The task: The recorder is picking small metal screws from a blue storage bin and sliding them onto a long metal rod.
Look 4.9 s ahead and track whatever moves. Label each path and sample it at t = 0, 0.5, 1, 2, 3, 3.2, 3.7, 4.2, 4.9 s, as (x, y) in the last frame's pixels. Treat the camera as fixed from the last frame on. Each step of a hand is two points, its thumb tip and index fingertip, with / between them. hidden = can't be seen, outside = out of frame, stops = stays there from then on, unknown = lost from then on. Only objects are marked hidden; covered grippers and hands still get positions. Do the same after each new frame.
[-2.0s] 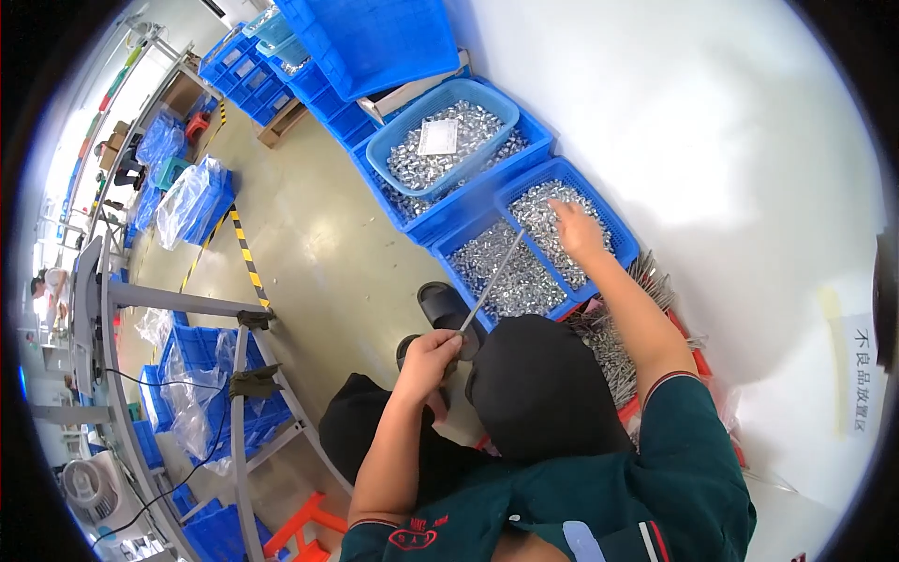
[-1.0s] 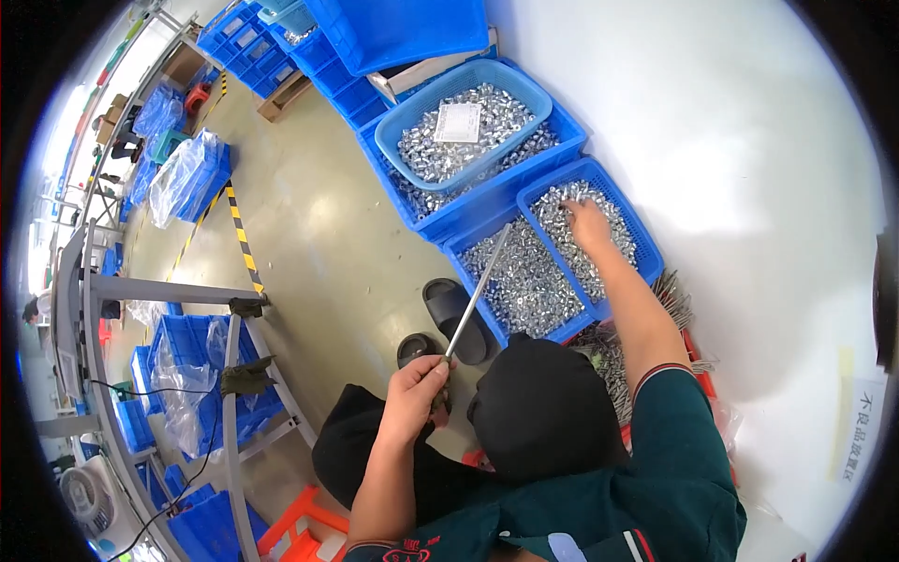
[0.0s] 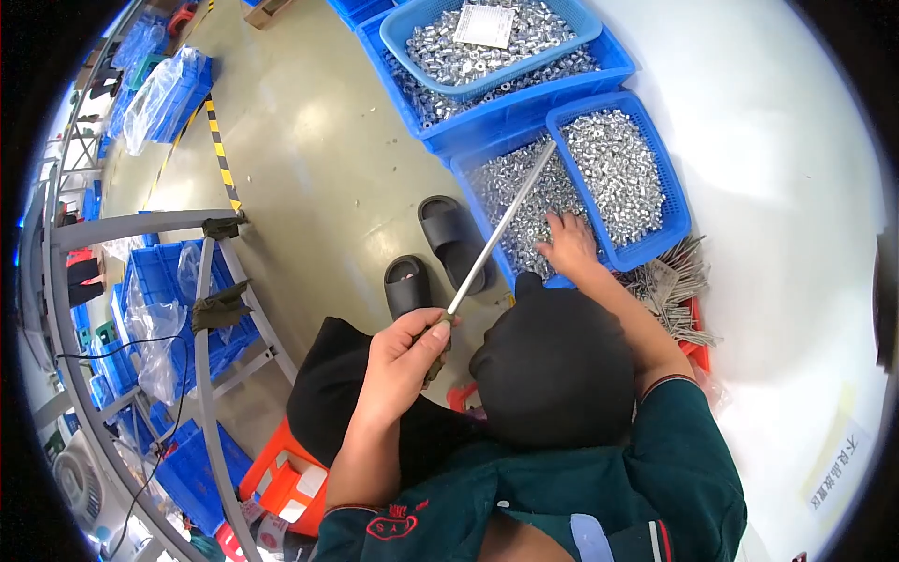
long metal rod: (493, 242) (493, 242) (496, 241) (488, 258) (467, 228) (474, 236) (486, 255) (488, 256) (484, 248)
handful of small metal screws: hidden (517, 239) (547, 218) (601, 165) (622, 179) (634, 176) (629, 194) (616, 186) (633, 177)
left hand: (444, 326)/(455, 320) (445, 327)/(456, 320) (446, 327)/(457, 320) (431, 334)/(448, 329) (416, 324)/(437, 315) (417, 328)/(434, 316) (423, 333)/(435, 324) (428, 329)/(441, 319) (420, 332)/(438, 322)
right hand: (540, 244)/(549, 217) (512, 240)/(516, 230) (541, 193)/(531, 202) (589, 107)/(563, 116) (606, 124)/(580, 136) (628, 113)/(602, 132) (608, 122)/(588, 150) (603, 124)/(577, 154) (616, 118)/(583, 120)

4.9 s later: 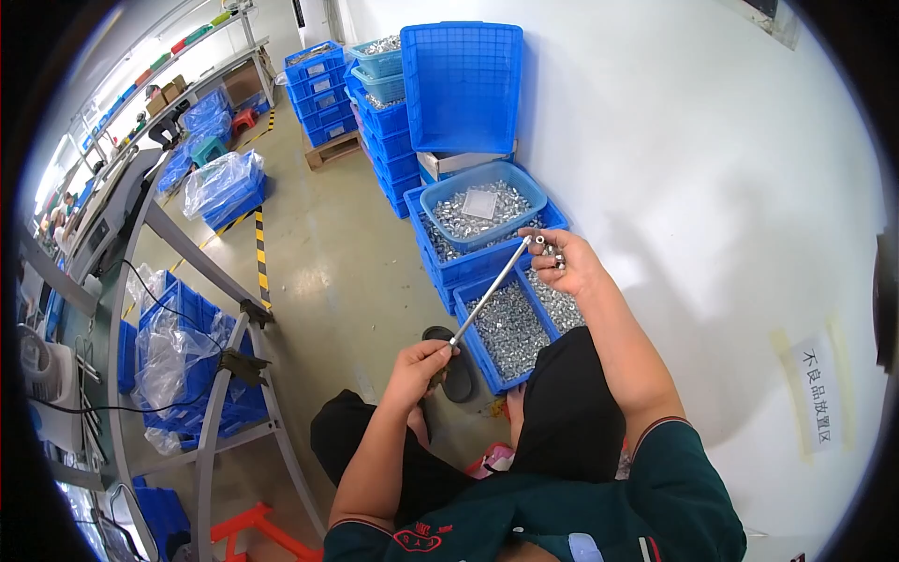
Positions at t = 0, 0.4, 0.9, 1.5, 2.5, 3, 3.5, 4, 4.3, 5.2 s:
long metal rod: (486, 298) (487, 298) (487, 298) (500, 289) (488, 268) (481, 282) (481, 296) stops
handful of small metal screws: (552, 254) (553, 257) (553, 258) (562, 253) (536, 276) (546, 263) stops
left hand: (447, 349)/(456, 351) (447, 350)/(455, 352) (452, 345)/(458, 348) (463, 337)/(471, 342) (460, 320)/(470, 326) (448, 336)/(457, 342) (445, 349)/(453, 353) stops
right hand: (541, 229)/(528, 233) (539, 229)/(532, 236) (534, 230)/(534, 235) (554, 221)/(543, 229) (520, 259)/(510, 264) (534, 234)/(524, 246) (539, 228)/(530, 240) (528, 233)/(523, 241) (533, 223)/(516, 236) (532, 224)/(513, 233)

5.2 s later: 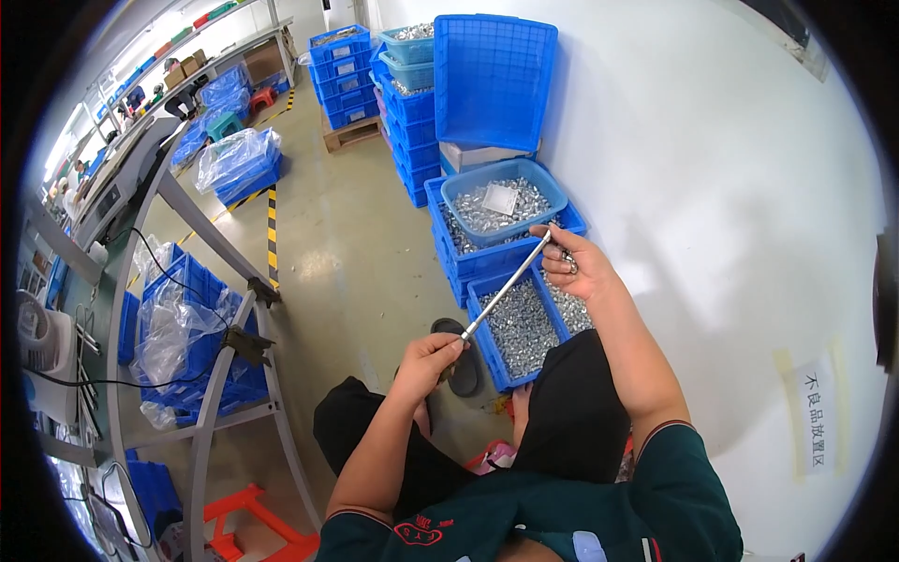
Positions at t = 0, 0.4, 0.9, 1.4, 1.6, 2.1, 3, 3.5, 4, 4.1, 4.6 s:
long metal rod: (500, 294) (513, 288) (515, 262) (507, 267) (504, 271) (505, 294) (506, 295) (499, 288) (505, 295) stops
handful of small metal screws: (566, 259) (567, 254) (533, 298) (545, 281) (551, 275) (573, 254) (571, 258) (568, 261) (573, 256) (568, 259) (565, 261)
left hand: (458, 342)/(466, 345) (474, 339)/(484, 346) (484, 315)/(493, 321) (478, 315)/(486, 320) (472, 320)/(479, 325) (464, 342)/(470, 346) (466, 344)/(471, 348) (460, 339)/(467, 342) (462, 343)/(467, 347) (461, 343)/(467, 345) (471, 340)/(476, 341)
right hand: (557, 223)/(537, 231) (563, 217)/(544, 221) (508, 275)/(497, 285) (532, 258)/(520, 270) (538, 251)/(529, 261) (570, 223)/(561, 236) (559, 228)/(548, 232) (554, 233)/(542, 236) (562, 229)/(555, 235) (557, 230)/(552, 237) (556, 225)/(554, 234)

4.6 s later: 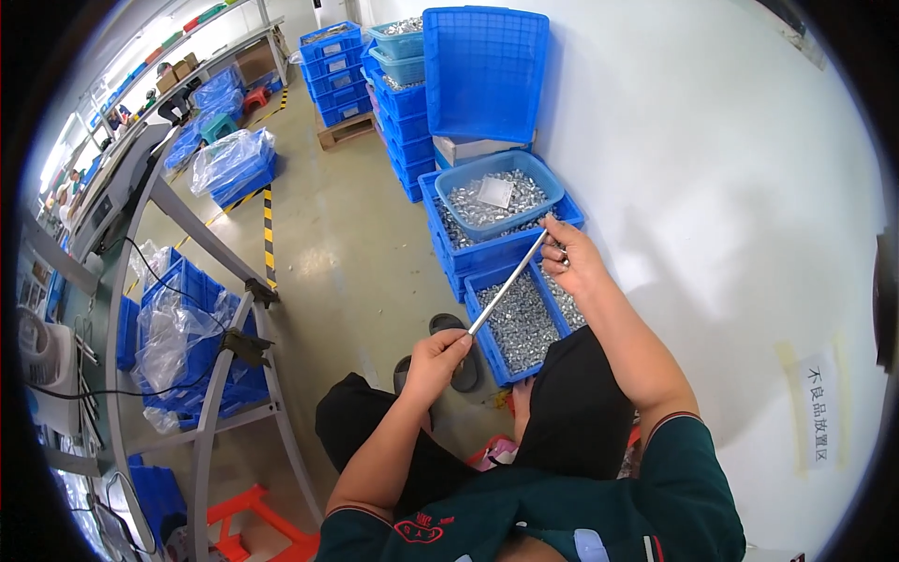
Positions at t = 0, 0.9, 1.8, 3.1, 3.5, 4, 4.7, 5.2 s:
long metal rod: (503, 289) (492, 280) (491, 288) (487, 297) (485, 285) (493, 292) (490, 294) (499, 291)
left hand: (467, 337)/(473, 337) (457, 332)/(465, 335) (453, 338)/(461, 342) (449, 342)/(454, 344) (448, 336)/(455, 338) (453, 342)/(459, 345) (452, 342)/(459, 344) (462, 336)/(469, 339)
right hand: (551, 218)/(550, 227) (548, 238)/(541, 237) (545, 230)/(537, 237) (540, 232)/(540, 236) (540, 232)/(531, 242) (558, 218)/(548, 225) (543, 220)/(532, 236) (552, 214)/(540, 232)

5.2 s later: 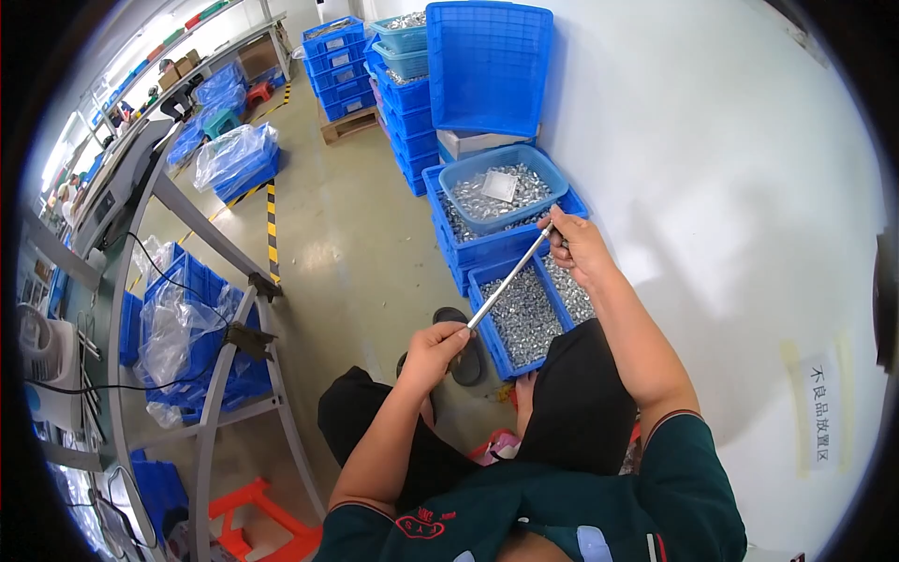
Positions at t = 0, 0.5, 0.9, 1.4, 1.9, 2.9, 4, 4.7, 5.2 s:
long metal rod: (503, 285) (510, 280) (507, 282) (506, 263) (502, 266) (504, 287) (493, 271) (511, 286) (506, 288)
handful of small metal screws: (562, 242) (565, 241) (564, 245) (536, 277) (541, 284) (571, 249) (561, 262) (570, 247) (567, 244)
right hand: (556, 209)/(544, 226) (559, 210)/(547, 218) (553, 215)/(553, 229) (511, 255)/(504, 264) (520, 271)/(518, 281) (558, 218)/(549, 225) (541, 250)/(531, 246) (561, 221)/(550, 219) (556, 222)/(544, 216)

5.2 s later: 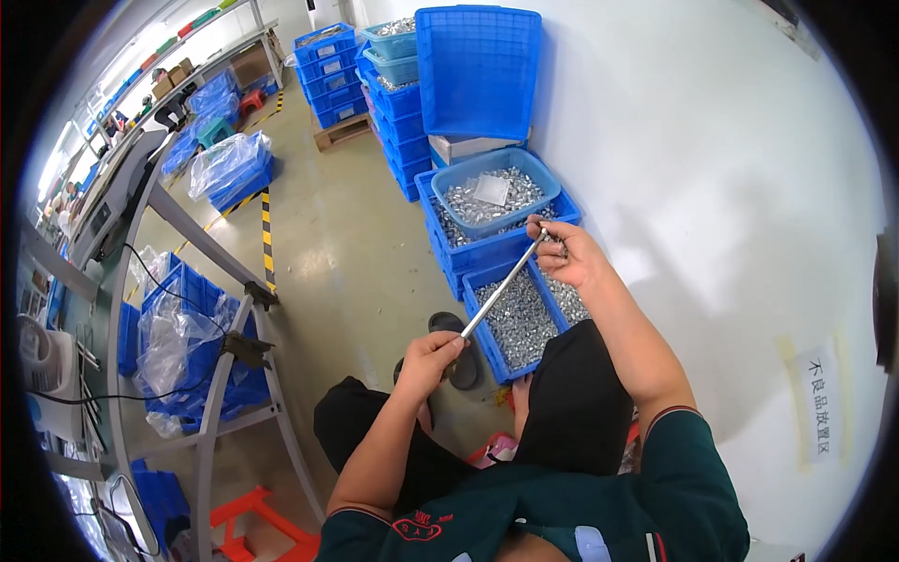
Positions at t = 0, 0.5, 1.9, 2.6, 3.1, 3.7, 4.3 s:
long metal rod: (497, 292) (499, 285) (491, 272) (489, 288) (490, 291) (495, 292) (497, 285)
handful of small metal screws: (558, 246) (551, 246) (541, 267) (551, 247) (550, 241) stops
right hand: (546, 225)/(533, 219) (541, 213)/(534, 226) (532, 249)/(524, 263) (544, 230)/(538, 235) (546, 219)/(540, 231) (539, 217)/(536, 227) (542, 212)/(534, 217)

